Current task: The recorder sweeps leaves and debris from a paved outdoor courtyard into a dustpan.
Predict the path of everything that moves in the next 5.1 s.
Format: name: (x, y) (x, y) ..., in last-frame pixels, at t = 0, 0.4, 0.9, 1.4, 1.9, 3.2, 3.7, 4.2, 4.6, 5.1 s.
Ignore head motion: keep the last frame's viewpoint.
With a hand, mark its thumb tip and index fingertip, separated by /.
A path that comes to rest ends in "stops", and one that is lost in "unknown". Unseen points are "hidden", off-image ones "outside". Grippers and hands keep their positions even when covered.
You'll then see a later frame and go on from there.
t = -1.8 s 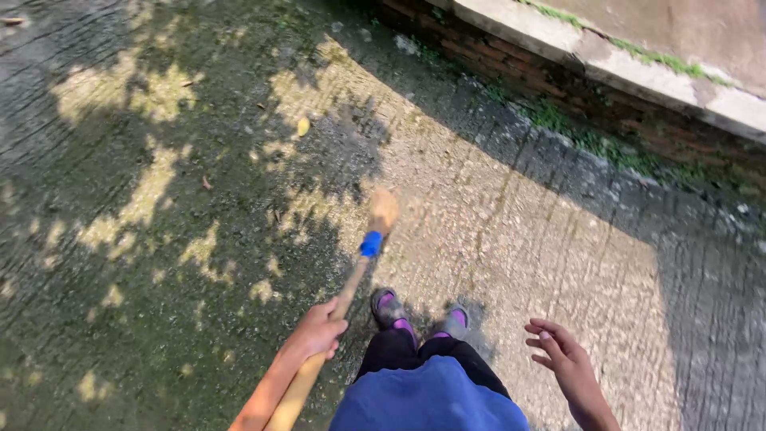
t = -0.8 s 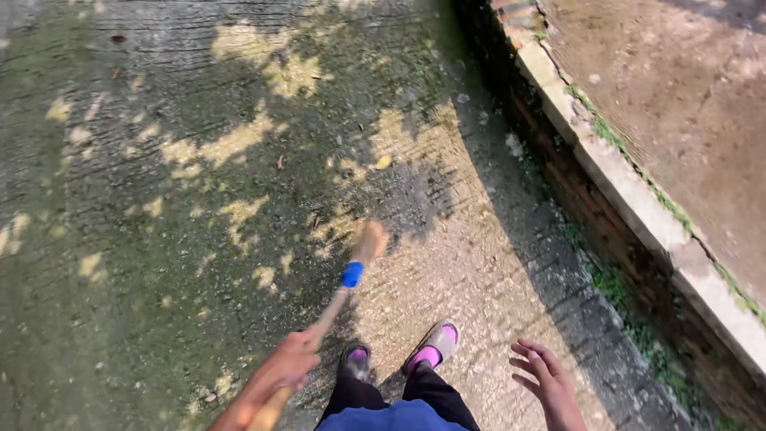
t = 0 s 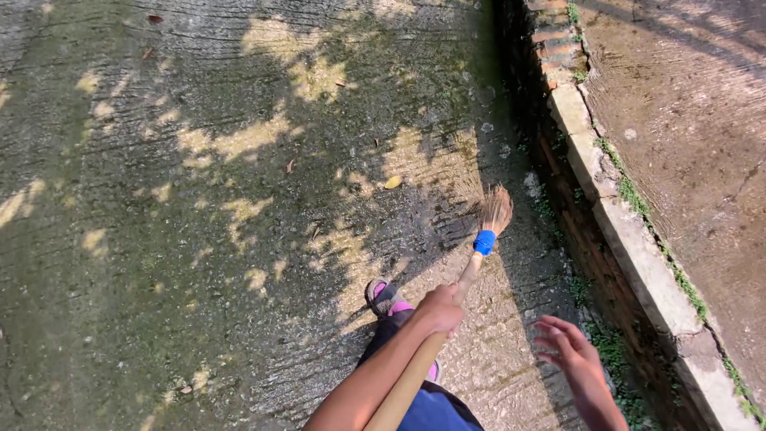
stick broom with wooden handle and blue binding: (464, 285) (302, 245) (304, 206) (326, 174) (251, 182) (240, 163) (281, 240) (101, 356) (39, 322) (72, 237)
yellow oval leaf: (393, 182) (329, 177) (107, 159) (151, 212) stops
left hand: (455, 316)/(458, 296) (303, 266)/(310, 237) (312, 232)/(304, 197) (338, 187)/(336, 188) (266, 204)/(251, 194) (256, 180)/(234, 171) (279, 266)/(284, 252) (93, 392)/(112, 364) (43, 351)/(43, 324) (66, 260)/(82, 238)
right hand: (554, 330)/(539, 319) (529, 255)/(516, 252) (464, 207)/(456, 208) (432, 124)/(426, 130) (361, 88)/(356, 94) (367, 116)/(364, 125) (324, 167)/(321, 166) (245, 227)/(250, 234) (235, 230)/(242, 236) (194, 160)/(205, 169)

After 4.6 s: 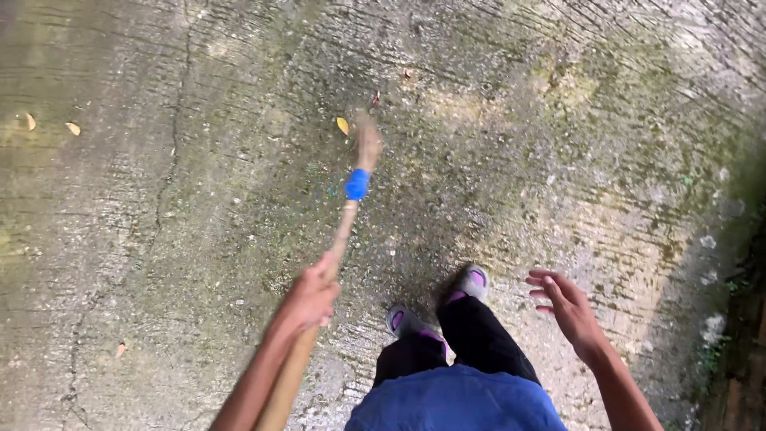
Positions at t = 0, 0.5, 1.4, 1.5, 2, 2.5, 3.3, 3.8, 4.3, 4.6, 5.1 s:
stick broom with wooden handle and blue binding: (336, 251) (375, 176) (402, 82) (393, 75) (181, 107) (296, 42) (269, 15) outside outside outside outside
yellow oval leaf: (342, 125) (342, 125) (342, 125) (342, 125) (176, 127) (153, 148) (153, 148) (153, 148) hidden hidden hidden
left hand: (339, 286)/(332, 251) (370, 202)/(376, 178) (400, 109)/(394, 94) (391, 99)/(391, 89) (187, 124)/(191, 124) (294, 64)/(293, 54) (280, 34)/(262, 26) outside outside outside outside
right hand: (547, 279)/(530, 275) (532, 175)/(517, 179) (474, 62)/(463, 74) (466, 58)/(456, 71) (380, 35)/(377, 50) (367, 7)/(368, 23) outside outside outside outside outside

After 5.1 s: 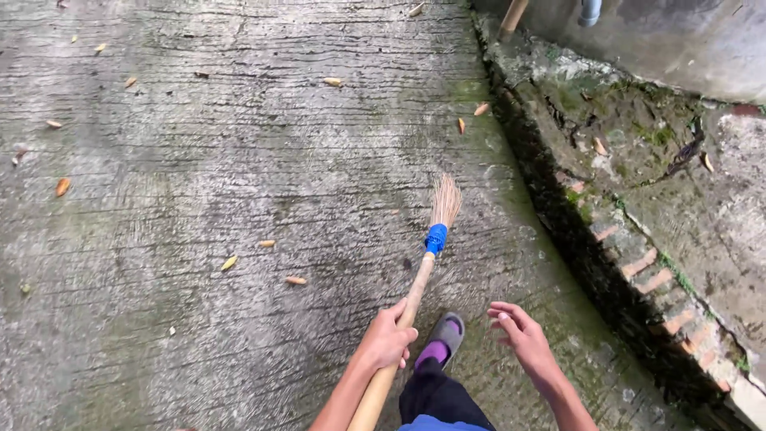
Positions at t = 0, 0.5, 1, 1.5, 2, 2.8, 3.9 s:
stick broom with wooden handle and blue binding: (413, 299) (533, 177) (683, 138) outside (723, 168) (606, 148) (611, 97)
narrow pale dry leaf: (707, 162) (707, 162) (707, 162) (707, 162) outside (657, 52) (368, 83)
left hand: (415, 332)/(406, 298) (529, 207)/(518, 183) (670, 157)/(672, 144) outside (729, 193)/(701, 176) (608, 165)/(601, 164) (621, 115)/(611, 115)
right hand: (501, 314)/(490, 308) (594, 230)/(580, 225) (738, 204)/(722, 199) outside outside (729, 196)/(713, 191) (746, 127)/(726, 127)

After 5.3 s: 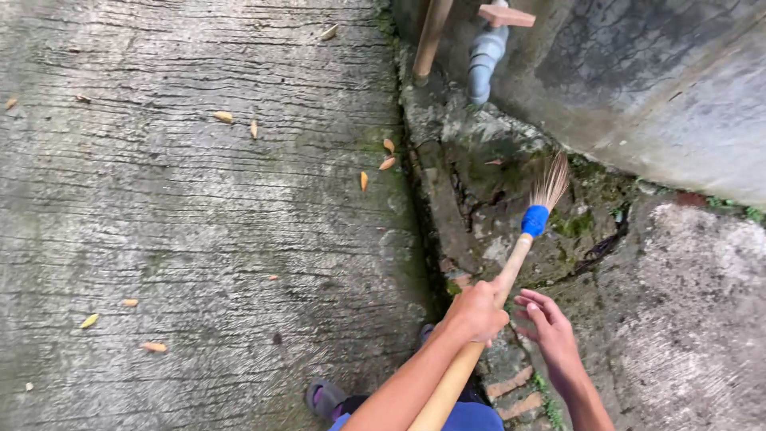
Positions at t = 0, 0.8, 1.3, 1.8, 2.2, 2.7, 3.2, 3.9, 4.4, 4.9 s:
stick broom with wooden handle and blue binding: (506, 278) (375, 221) (268, 225) (310, 233) (191, 299) (353, 261) (217, 362) (160, 305) (147, 307) (173, 195)
orange dry leaf: (364, 181) (364, 181) (364, 181) (364, 181) (364, 181) (364, 181) (364, 181) (364, 181) (248, 201) outside
left hand: (496, 316)/(509, 297) (383, 256)/(375, 231) (265, 250)/(275, 237) (310, 268)/(315, 247) (205, 326)/(213, 312) (352, 301)/(363, 280) (211, 409)/(223, 377) (168, 342)/(172, 309) (155, 330)/(152, 311) (185, 217)/(181, 206)
right hand: (531, 304)/(520, 293) (497, 238)/(487, 232) (418, 191)/(412, 186) (370, 191)/(365, 190) (368, 180)/(362, 180) (399, 194)/(392, 193) (345, 251)/(345, 244) (263, 243)/(264, 239) (264, 176)/(265, 178) (247, 133)/(247, 139)

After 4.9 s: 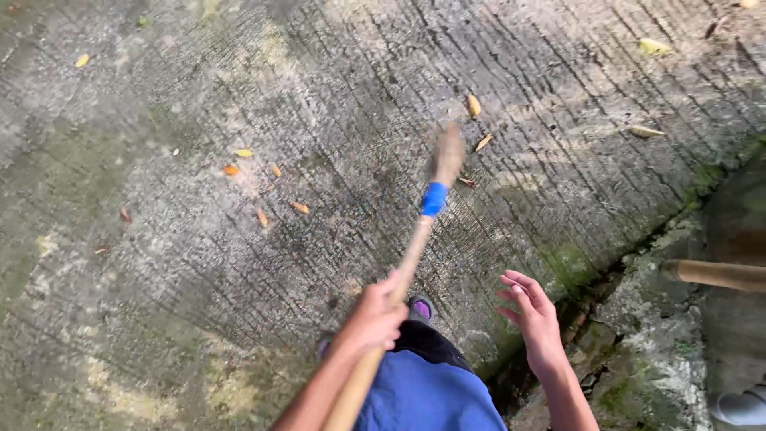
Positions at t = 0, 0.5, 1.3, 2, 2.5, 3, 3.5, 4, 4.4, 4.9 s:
stick broom with wooden handle and blue binding: (407, 266) (378, 258) (461, 207) (492, 136) (382, 161) (667, 126) (657, 134) outside outside outside
narrow pale dry leaf: (482, 142) (482, 142) (482, 142) (372, 130) (367, 136) (362, 142) stops
golden dry leaf: (473, 105) (473, 105) (473, 105) (473, 105) (376, 56) (337, 126) stops
yellow-green leaf: (653, 47) (653, 47) (653, 47) (653, 47) (653, 47) (653, 47) (653, 47) (698, 13) outside outside
left hand: (402, 311)/(401, 272) (376, 289)/(382, 262) (455, 240)/(461, 223) (492, 157)/(483, 136) (389, 190)/(373, 169) (657, 165)/(646, 136) (660, 167)/(635, 143) outside outside outside
right hand: (516, 287)/(505, 275) (561, 278)/(550, 266) (593, 204)/(580, 198) (569, 163)/(558, 155) (596, 179)/(584, 172) (726, 157)/(710, 147) outside outside outside outside

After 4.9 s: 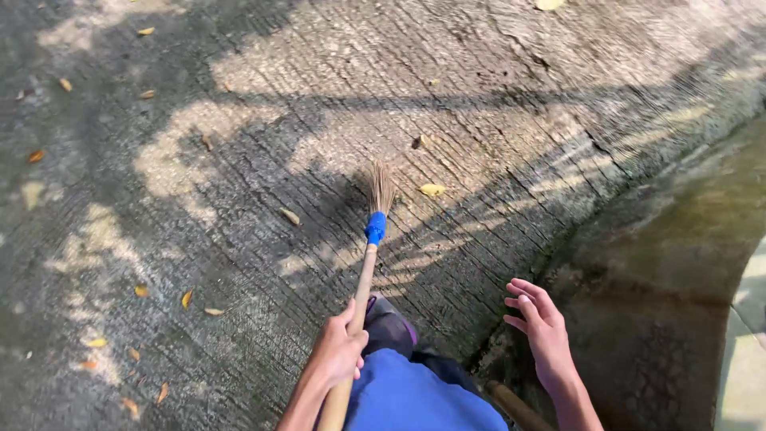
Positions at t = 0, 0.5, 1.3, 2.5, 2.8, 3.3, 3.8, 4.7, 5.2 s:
stick broom with wooden handle and blue binding: (361, 296) (404, 308) (403, 260) (285, 281) (300, 234) outside outside outside outside
yellow-green leaf: (432, 189) (410, 191) (283, 205) (283, 205) (283, 205) (283, 205) (283, 205) (283, 205) hidden
broad pale yellow leaf: (549, 4) (549, 4) (549, 4) (549, 4) (549, 4) outside outside (399, 11) (399, 11)
left hand: (365, 336)/(351, 299) (401, 354)/(401, 317) (409, 291)/(402, 261) (292, 300)/(285, 277) (314, 262)/(293, 242) (608, 5)/outside (578, 9)/(549, 4) outside outside
right hand: (522, 296)/(511, 283) (504, 282)/(493, 269) (502, 273)/(493, 261) (467, 226)/(456, 216) (494, 177)/(482, 173) (642, 25)/(621, 28) (677, 1)/(656, 5) outside outside

